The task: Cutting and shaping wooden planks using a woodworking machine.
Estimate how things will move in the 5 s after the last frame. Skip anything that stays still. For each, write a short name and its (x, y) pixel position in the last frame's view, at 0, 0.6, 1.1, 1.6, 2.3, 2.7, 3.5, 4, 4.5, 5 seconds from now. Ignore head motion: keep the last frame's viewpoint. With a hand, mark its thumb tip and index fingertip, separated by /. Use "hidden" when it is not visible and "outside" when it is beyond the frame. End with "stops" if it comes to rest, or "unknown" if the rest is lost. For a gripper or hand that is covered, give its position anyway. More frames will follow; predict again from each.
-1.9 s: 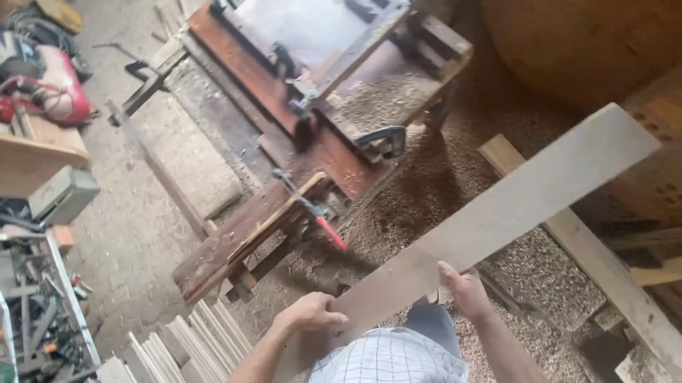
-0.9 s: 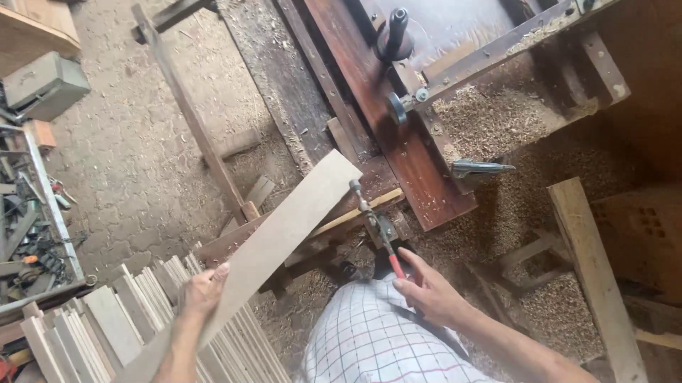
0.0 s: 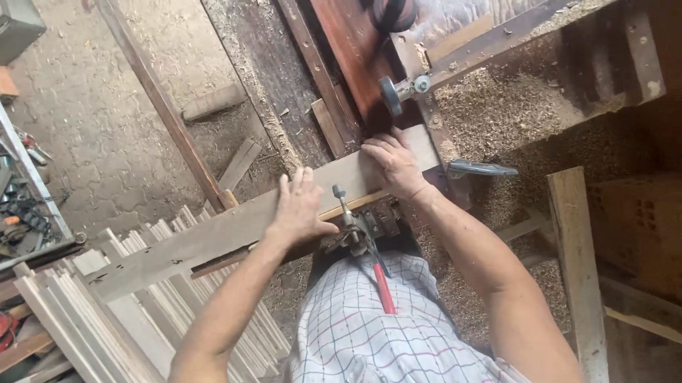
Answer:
pale wide plank with dark holes: (261, 216) (236, 242) (235, 243) (230, 205) (206, 146) (191, 145) (193, 135) (194, 128) stops
red-handled toggle clamp: (362, 236) (367, 238) (343, 268) (252, 33) stops
reddish wooden sliding carriage: (309, 221) (309, 221) (309, 221) (275, 209) (248, 165) (244, 159) (240, 153) (240, 153) (238, 149) (236, 147)
left hand: (335, 230)/(313, 194) (340, 232)/(331, 200) (338, 237)/(331, 201) (319, 204)/(309, 171) (296, 151)/(290, 112) (291, 149)/(283, 114) (287, 138)/(276, 105) (286, 135)/(274, 103) (286, 130)/(274, 99) (287, 129)/(279, 92)
right hand: (373, 165)/(365, 147) (380, 279)/(394, 258) (380, 259)/(392, 260) (342, 162)/(344, 123) (320, 100)/(321, 58) (315, 92)/(318, 51) (312, 83)/(314, 42) (310, 80)/(312, 36) (308, 76)/(310, 34) (307, 74)/(309, 32)

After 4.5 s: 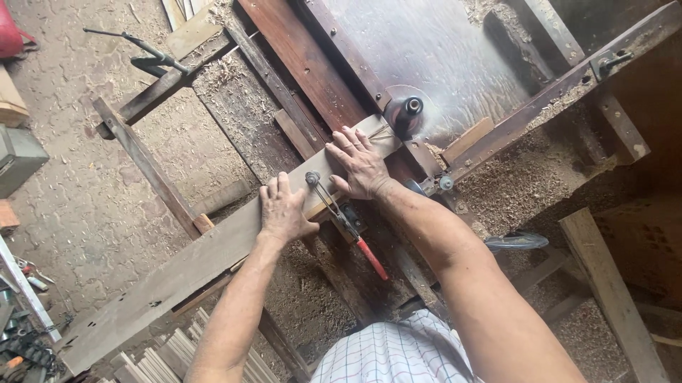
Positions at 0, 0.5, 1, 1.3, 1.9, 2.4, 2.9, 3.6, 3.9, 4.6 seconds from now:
pale wide plank with dark holes: (229, 243) (229, 241) (228, 237) (227, 229) (197, 211) (190, 228) (229, 364) outside outside outside
red-handled toggle clamp: (344, 221) (344, 221) (344, 221) (344, 221) (314, 179) (314, 185) (392, 279) (453, 364) stops
reddish wooden sliding carriage: (269, 250) (266, 248) (264, 244) (262, 236) (248, 209) (249, 208) (306, 271) (351, 378) stops
left hand: (315, 227)/(300, 200) (314, 225)/(302, 192) (313, 220)/(300, 187) (310, 214)/(295, 183) (301, 182)/(285, 147) (273, 167)/(250, 162) (260, 311)/(244, 308) outside outside outside
right hand: (332, 179)/(330, 143) (330, 177)/(328, 141) (329, 172)/(326, 136) (326, 164)/(322, 128) (351, 207)/(350, 202) (346, 212)/(345, 196) (407, 306)/(403, 277) outside outside outside

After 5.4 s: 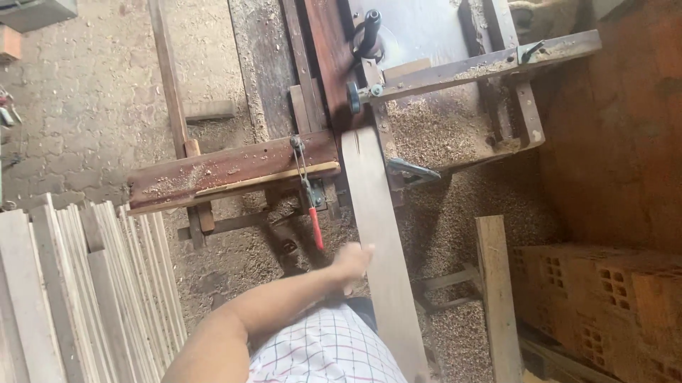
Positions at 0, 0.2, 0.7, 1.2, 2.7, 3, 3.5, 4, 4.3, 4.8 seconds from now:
pale wide plank with dark holes: (389, 277) (388, 250) (379, 241) (368, 231) (368, 152) (365, 143) (363, 121) (353, 149) (354, 116) (351, 59)
left hand: (372, 247)/(365, 265) (363, 186)/(357, 197) (349, 105)/(327, 112) (347, 92)/(326, 99) (333, 17)/(315, 24) (328, 12)/(309, 17) (346, 66)/(320, 72) (342, 74)/(321, 82) (341, 49)/(322, 58) outside/(317, 11)
right hand: (418, 343)/(422, 351) (416, 318)/(417, 334) unknown

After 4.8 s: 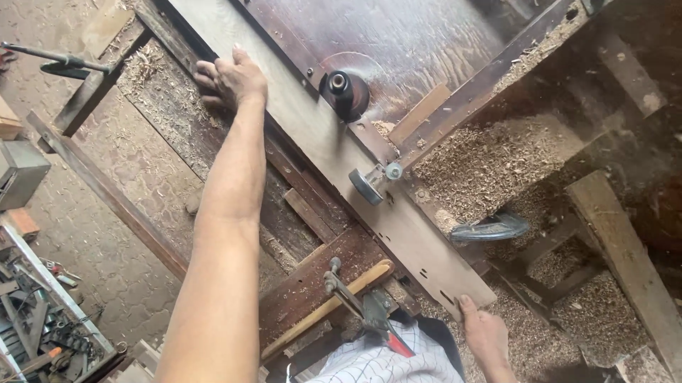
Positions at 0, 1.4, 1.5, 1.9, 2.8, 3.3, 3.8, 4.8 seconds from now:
pale wide plank with dark holes: (309, 117) (265, 88) (258, 77) (244, 58) (231, 53) (222, 47) outside hidden
reddish wooden sliding carriage: (293, 303) (293, 303) (293, 303) (293, 303) (293, 303) (293, 303) (293, 303) (263, 324)
left hand: (237, 51)/(232, 68) (270, 92)/(253, 102) (263, 85)/(248, 96) (233, 63)/(226, 78) (284, 112)/(272, 127) (251, 81)/(244, 99) (191, 45)/(199, 54) (315, 290)/(300, 291)
right hand: (464, 299)/(466, 336) (382, 237)/(385, 261) (376, 230)/(382, 251) (355, 211)/(361, 220) (434, 255)/(489, 243) (428, 248)/(495, 243) (428, 236)/(494, 235) (444, 281)/(494, 255)

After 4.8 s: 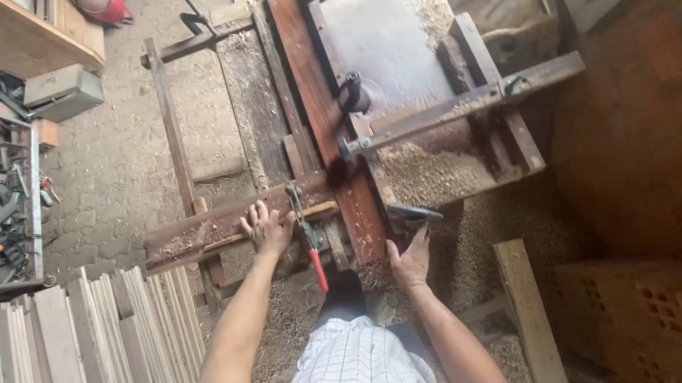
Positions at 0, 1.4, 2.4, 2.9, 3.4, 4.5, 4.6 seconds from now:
rough yellowish plank with grey end: (533, 319) (533, 319) (494, 359) (484, 380) (473, 358) (312, 357) (307, 360)
reddish wooden sliding carriage: (243, 223) (265, 246) stops
left hand: (292, 215)/(278, 223) (277, 332)/(259, 310) outside/(326, 382) outside outside outside outside
right hand: (392, 247)/(433, 230) outside outside/(512, 362) (484, 382)/(490, 374) outside outside (321, 378)/(330, 354)

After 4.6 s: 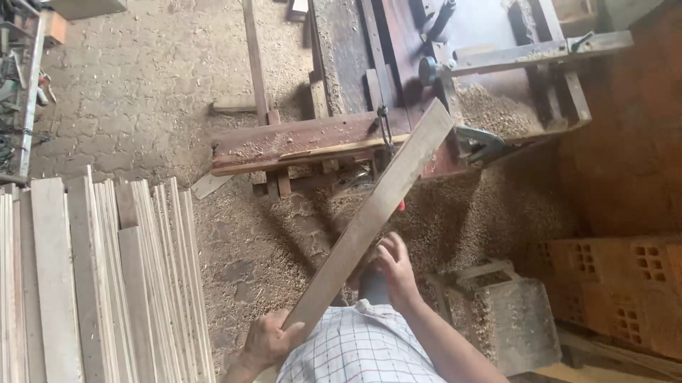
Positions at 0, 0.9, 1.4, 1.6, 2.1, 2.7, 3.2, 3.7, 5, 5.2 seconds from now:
rough yellowish plank with grey end: (346, 253) (271, 196) (230, 167) (231, 157) (264, 142) (289, 135) (299, 134) (303, 136) (286, 68) (288, 58)
red-handled toggle clamp: (388, 144) (388, 144) (394, 154) (392, 157) (385, 157) (385, 157) (383, 151) (379, 168) (356, 115) (356, 115)
reddish wooden sliding carriage: (309, 141) (309, 141) (309, 141) (309, 141) (309, 141) (309, 141) (309, 141) (309, 141) (308, 83) (307, 76)
left hand: (301, 321)/(291, 324) (266, 203)/(251, 225) (253, 150)/(228, 162) (260, 133)/(238, 150) (318, 126)/(295, 138) (356, 158)/(347, 131) (360, 156)/(356, 130) (361, 155)/(355, 128) (340, 100)/(338, 75) (340, 95)/(339, 70)
right hand: (379, 248)/(384, 233) (420, 149)/(420, 129) (402, 194)/(402, 192) (394, 195)/(398, 188) (398, 145)/(405, 142) (406, 114)/(405, 105) (390, 146)/(406, 134) (385, 188)/(393, 184) (364, 68)/(373, 49) (364, 62)/(373, 45)

